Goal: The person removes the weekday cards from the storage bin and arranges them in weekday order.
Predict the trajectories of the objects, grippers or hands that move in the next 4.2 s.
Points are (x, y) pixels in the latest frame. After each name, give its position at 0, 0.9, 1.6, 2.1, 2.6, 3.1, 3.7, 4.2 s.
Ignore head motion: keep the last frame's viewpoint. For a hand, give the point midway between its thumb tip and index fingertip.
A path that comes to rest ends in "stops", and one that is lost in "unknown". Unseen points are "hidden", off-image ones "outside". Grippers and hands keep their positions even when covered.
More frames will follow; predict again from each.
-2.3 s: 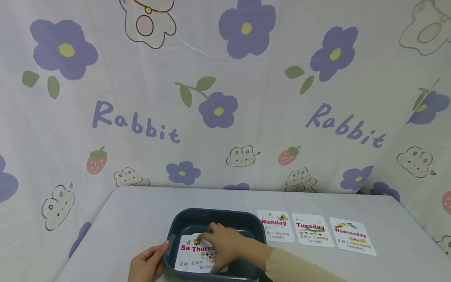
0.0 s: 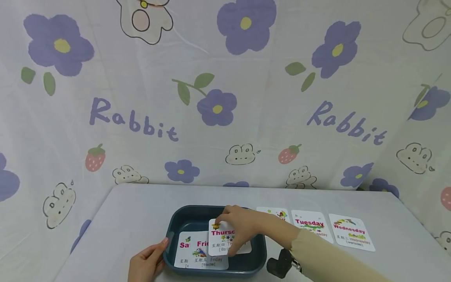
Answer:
Thursday card: (230, 237) (274, 236) (292, 252) (286, 263) (283, 265) stops
right hand: (226, 230) (266, 231) (282, 245) (277, 255) (273, 257) (272, 258) (281, 252) (280, 247)

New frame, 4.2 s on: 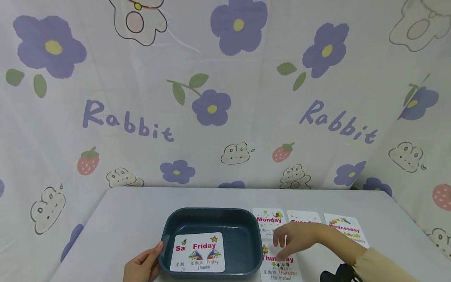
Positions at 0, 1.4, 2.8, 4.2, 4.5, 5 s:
Friday card: (206, 252) (206, 252) (205, 253) (207, 244) (207, 246) (221, 243)
right hand: (276, 243) (223, 229) (208, 245) (208, 238) (209, 241) (220, 238)

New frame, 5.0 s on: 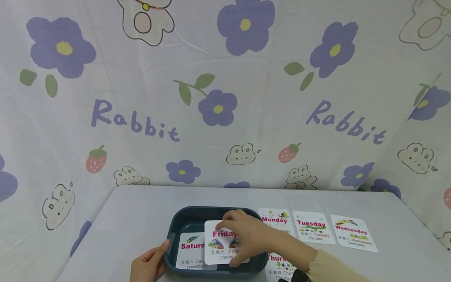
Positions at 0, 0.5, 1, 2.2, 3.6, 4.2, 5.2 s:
Friday card: (226, 242) (250, 243) (275, 242) (337, 244) (338, 264) stops
right hand: (226, 237) (246, 238) (267, 238) (318, 241) (317, 261) (318, 261) (315, 256)

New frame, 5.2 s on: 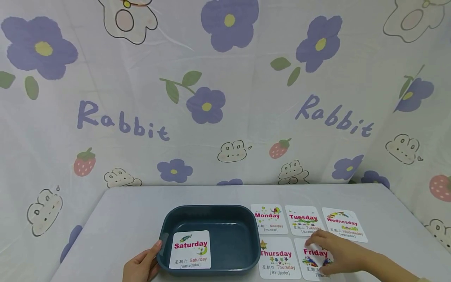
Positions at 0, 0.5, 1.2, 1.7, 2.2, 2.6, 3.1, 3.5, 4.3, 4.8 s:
Friday card: (319, 259) (310, 256) stops
right hand: (306, 249) (303, 245) (291, 237) (266, 225) (246, 218) (230, 218) (224, 221) (211, 228) (193, 241) (191, 244)

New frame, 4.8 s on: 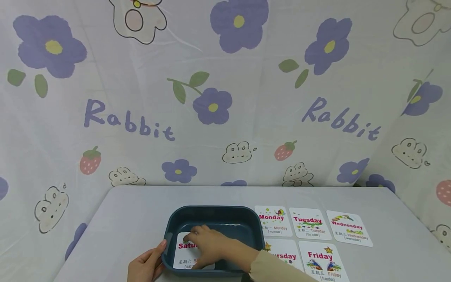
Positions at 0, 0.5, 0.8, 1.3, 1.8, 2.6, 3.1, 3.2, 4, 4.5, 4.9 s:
Saturday card: (194, 251) (194, 251) (194, 250) (194, 250) (195, 250) (197, 246) (203, 231) (204, 231) (236, 230) (258, 235) (283, 240)
right hand: (195, 245) (196, 244) (196, 244) (196, 245) (196, 243) (198, 240) (203, 227) (203, 227) (232, 225) (252, 230) (272, 237)

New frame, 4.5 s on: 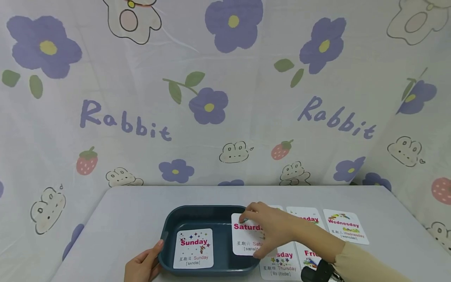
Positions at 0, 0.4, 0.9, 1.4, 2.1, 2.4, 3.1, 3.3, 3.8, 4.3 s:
Saturday card: (254, 234) (279, 239) (309, 245) (326, 248) (344, 253) (361, 257) (370, 261) (369, 263) (365, 264) (365, 266)
right hand: (248, 229) (269, 235) (293, 241) (309, 242) (326, 245) (342, 249) (351, 255) (350, 258) (345, 259) (346, 255)

